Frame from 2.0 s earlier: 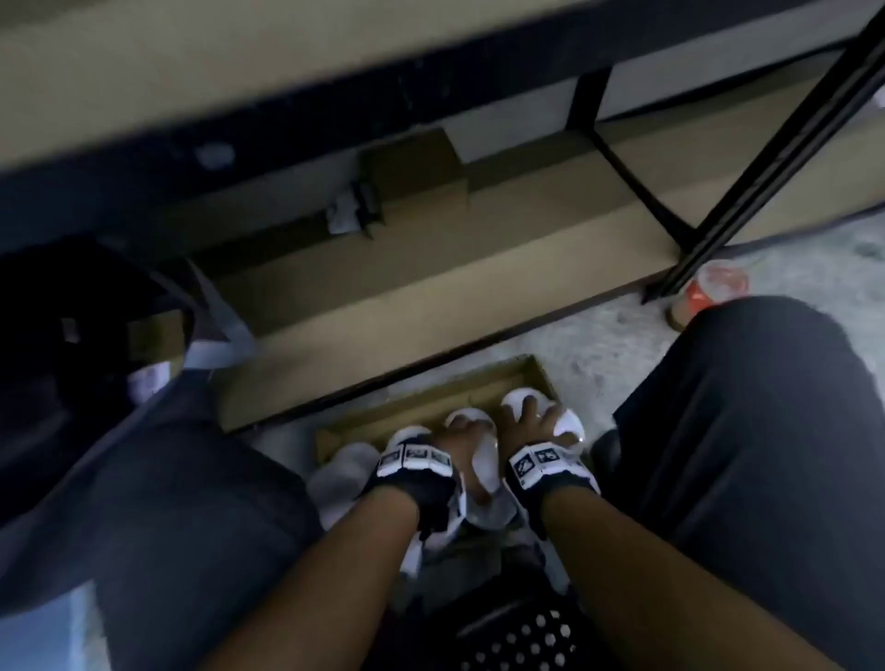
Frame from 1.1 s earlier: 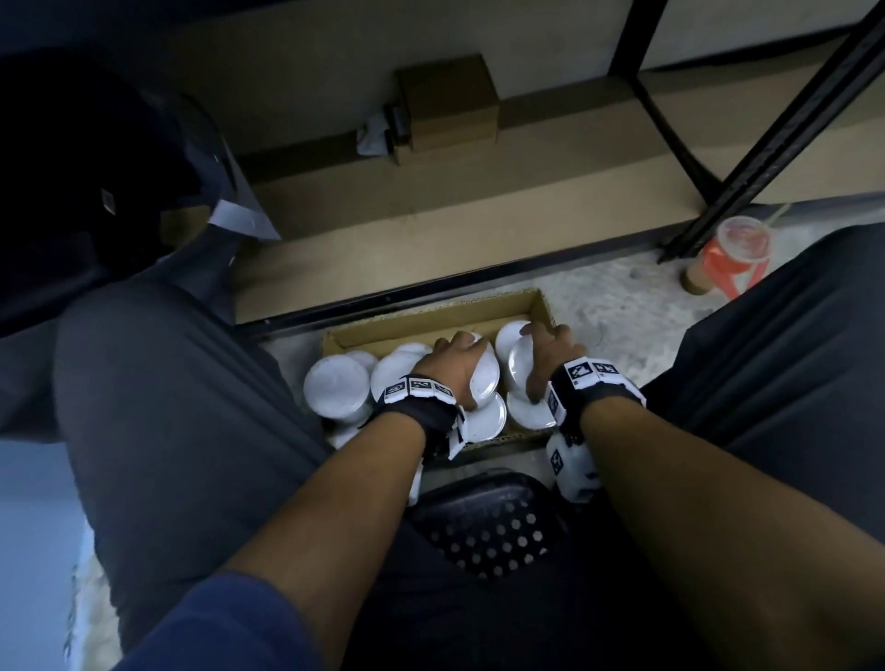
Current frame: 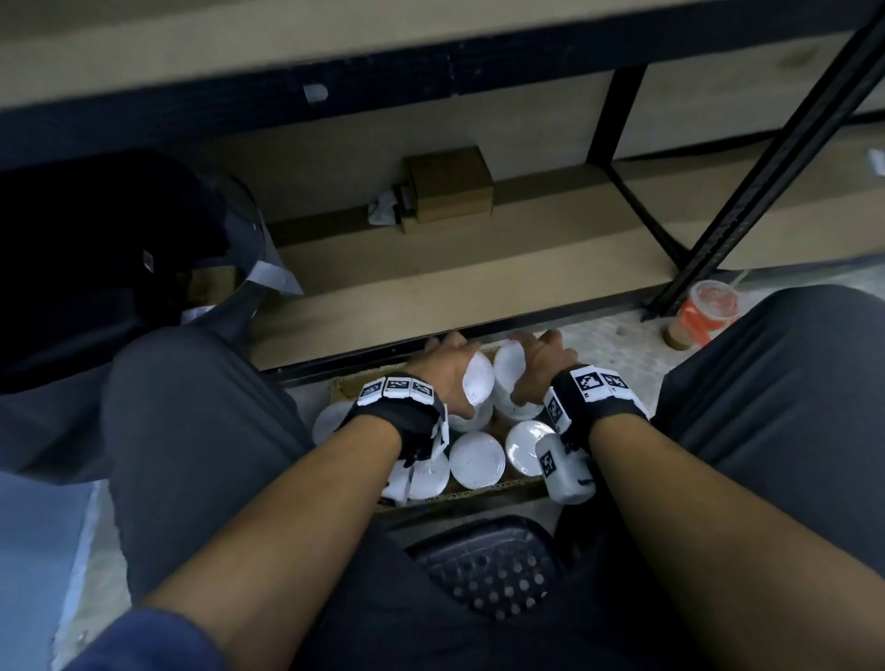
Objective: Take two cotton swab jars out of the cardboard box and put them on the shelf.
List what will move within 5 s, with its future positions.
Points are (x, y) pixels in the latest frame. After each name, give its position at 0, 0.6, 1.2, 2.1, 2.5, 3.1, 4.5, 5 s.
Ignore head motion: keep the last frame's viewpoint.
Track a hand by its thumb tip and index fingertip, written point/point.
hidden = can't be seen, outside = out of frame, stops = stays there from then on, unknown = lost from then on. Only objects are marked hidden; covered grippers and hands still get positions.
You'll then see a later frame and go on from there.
white cotton swab jar: (472, 389) (457, 326) (446, 189) outside outside outside outside outside
white cotton swab jar: (514, 378) (513, 315) (532, 177) outside outside outside outside outside
left hand: (468, 415)/(474, 354) (464, 353)/(466, 287) (469, 205)/(459, 119) outside outside outside outside outside
right hand: (520, 399)/(514, 341) (512, 338)/(513, 266) (521, 178)/(524, 104) outside outside outside outside outside

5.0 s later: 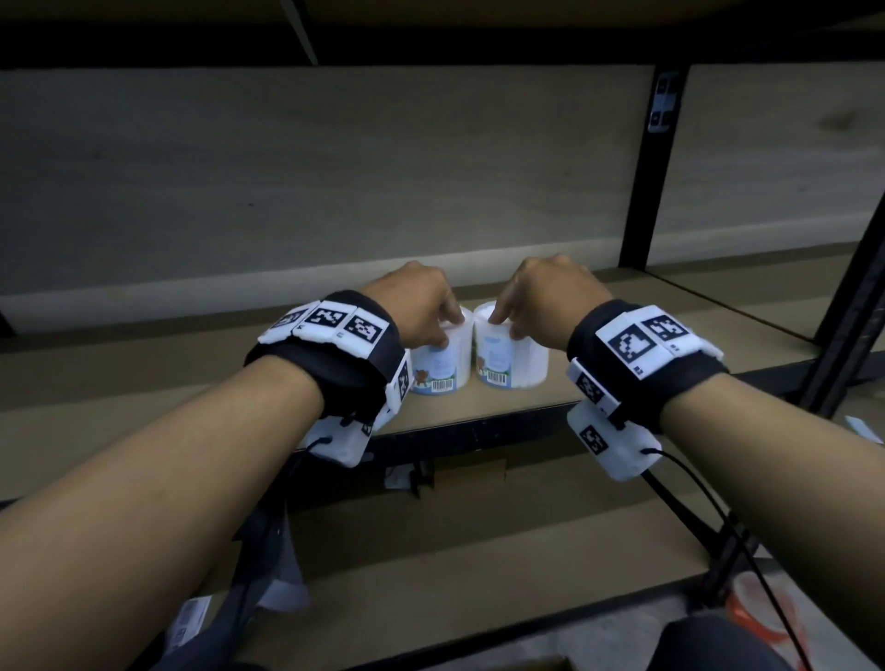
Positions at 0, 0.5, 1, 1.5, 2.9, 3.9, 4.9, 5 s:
white cotton swab jar: (440, 353) (449, 325) (455, 306) (458, 300) (451, 291) stops
white cotton swab jar: (510, 346) (507, 319) (505, 301) (504, 295) (507, 289) stops
left hand: (447, 338)/(463, 313) (450, 308)/(463, 291) (455, 292)/(464, 275) (458, 286)/(465, 271) (483, 356)/(483, 321) (429, 605)/(422, 573) outside outside
right hand: (516, 329)/(494, 320) (508, 304)/(492, 294) (510, 288)/(495, 281) (509, 278)/(494, 277) (506, 340)/(498, 313) (459, 594)/(459, 573) outside outside

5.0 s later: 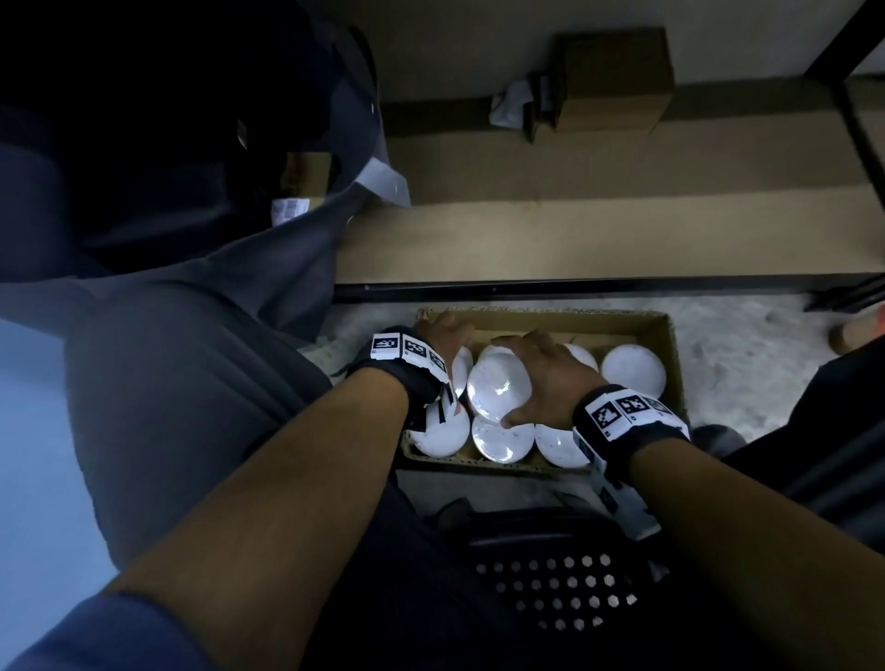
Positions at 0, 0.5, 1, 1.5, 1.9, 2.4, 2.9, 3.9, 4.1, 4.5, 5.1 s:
white cotton swab jar: (454, 374) (449, 377) (454, 373) (458, 358) (466, 312) (515, 104) hidden hidden hidden hidden hidden
white cotton swab jar: (499, 386) (493, 387) (496, 383) (506, 367) (529, 327) (688, 159) hidden hidden hidden hidden hidden
left hand: (456, 404)/(468, 345) (444, 406)/(468, 344) (448, 405)/(466, 344) (451, 395)/(471, 332) (459, 342)/(483, 269) (506, 197)/(552, 65) outside outside outside outside outside
right hand: (499, 431)/(492, 346) (496, 433)/(489, 347) (498, 424)/(497, 348) (507, 406)/(508, 324) (517, 367)/(524, 270) (599, 217)/(611, 91) outside unknown

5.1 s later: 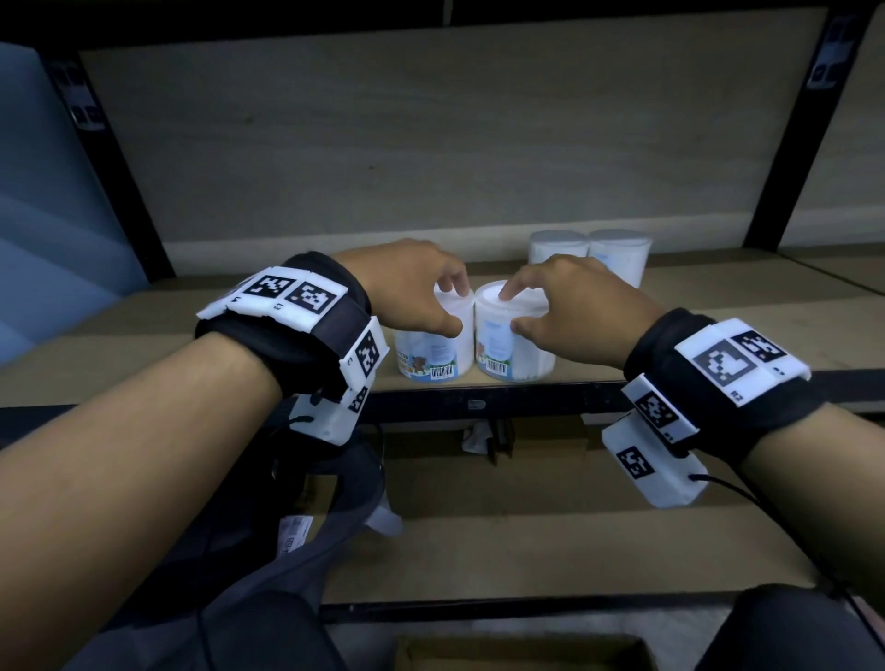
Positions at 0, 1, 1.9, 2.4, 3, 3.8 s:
white cotton swab jar: (436, 333) (436, 325) (435, 295) (437, 283) (440, 274) (445, 271)
white cotton swab jar: (513, 332) (511, 321) (496, 288) (494, 278) (495, 271) (498, 267)
left hand: (460, 324)/(467, 291) (450, 315)/(469, 285) (449, 281)/(458, 258) (448, 269)/(454, 247) (450, 262)/(457, 246) (455, 257)/(462, 237)
right hand: (516, 319)/(504, 292) (517, 307)/(497, 289) (499, 280)/(489, 262) (497, 270)/(484, 253) (495, 264)/(485, 250) (503, 258)/(492, 244)

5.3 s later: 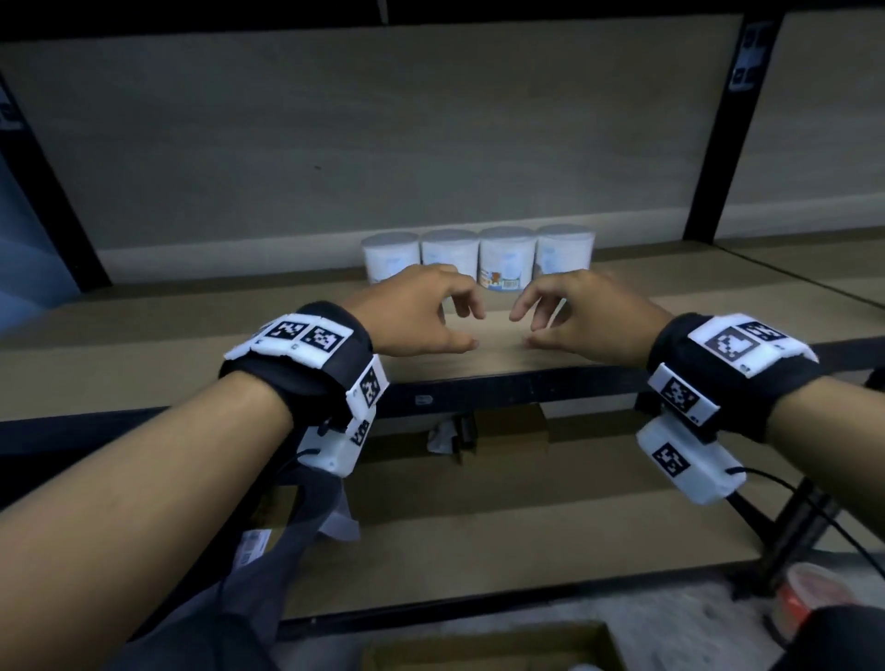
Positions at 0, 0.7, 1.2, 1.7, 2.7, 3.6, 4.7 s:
white cotton swab jar: hidden outside outside outside outside (533, 655) (380, 501)
white cotton swab jar: hidden outside outside outside outside (568, 652) (465, 502)
left hand: (480, 344)/(481, 319) (526, 534)/(529, 500) outside/(541, 616) outside/(542, 659) outside outside/(532, 618) (418, 493)/(417, 421)
right hand: (522, 344)/(518, 323) (558, 544)/(553, 519) outside/(569, 612) outside/(569, 635) outside/(571, 666) outside/(560, 604) (438, 469)/(448, 419)

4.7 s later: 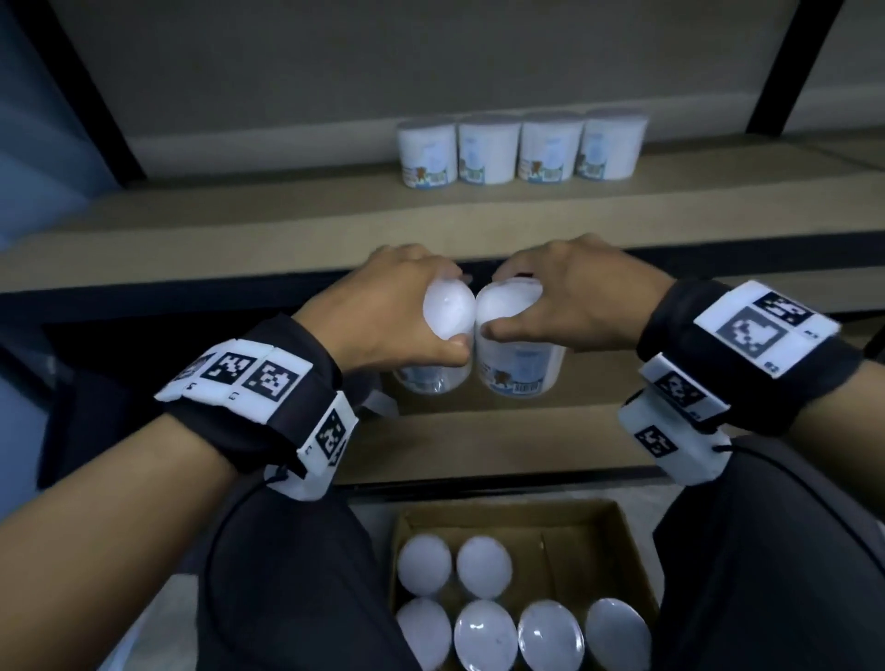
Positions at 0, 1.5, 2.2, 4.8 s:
white cotton swab jar: (438, 336) (261, 203) (261, 206) (285, 176)
white cotton swab jar: (519, 336) (331, 192) (330, 193) (338, 169)
left hand: (465, 348)/(461, 292) (297, 192)/(305, 163) (300, 210)/(307, 172) (291, 165)/(297, 146)
right hand: (485, 326)/(492, 290) (302, 172)/(341, 169) (305, 207)/(330, 166) (331, 166)/(341, 136)

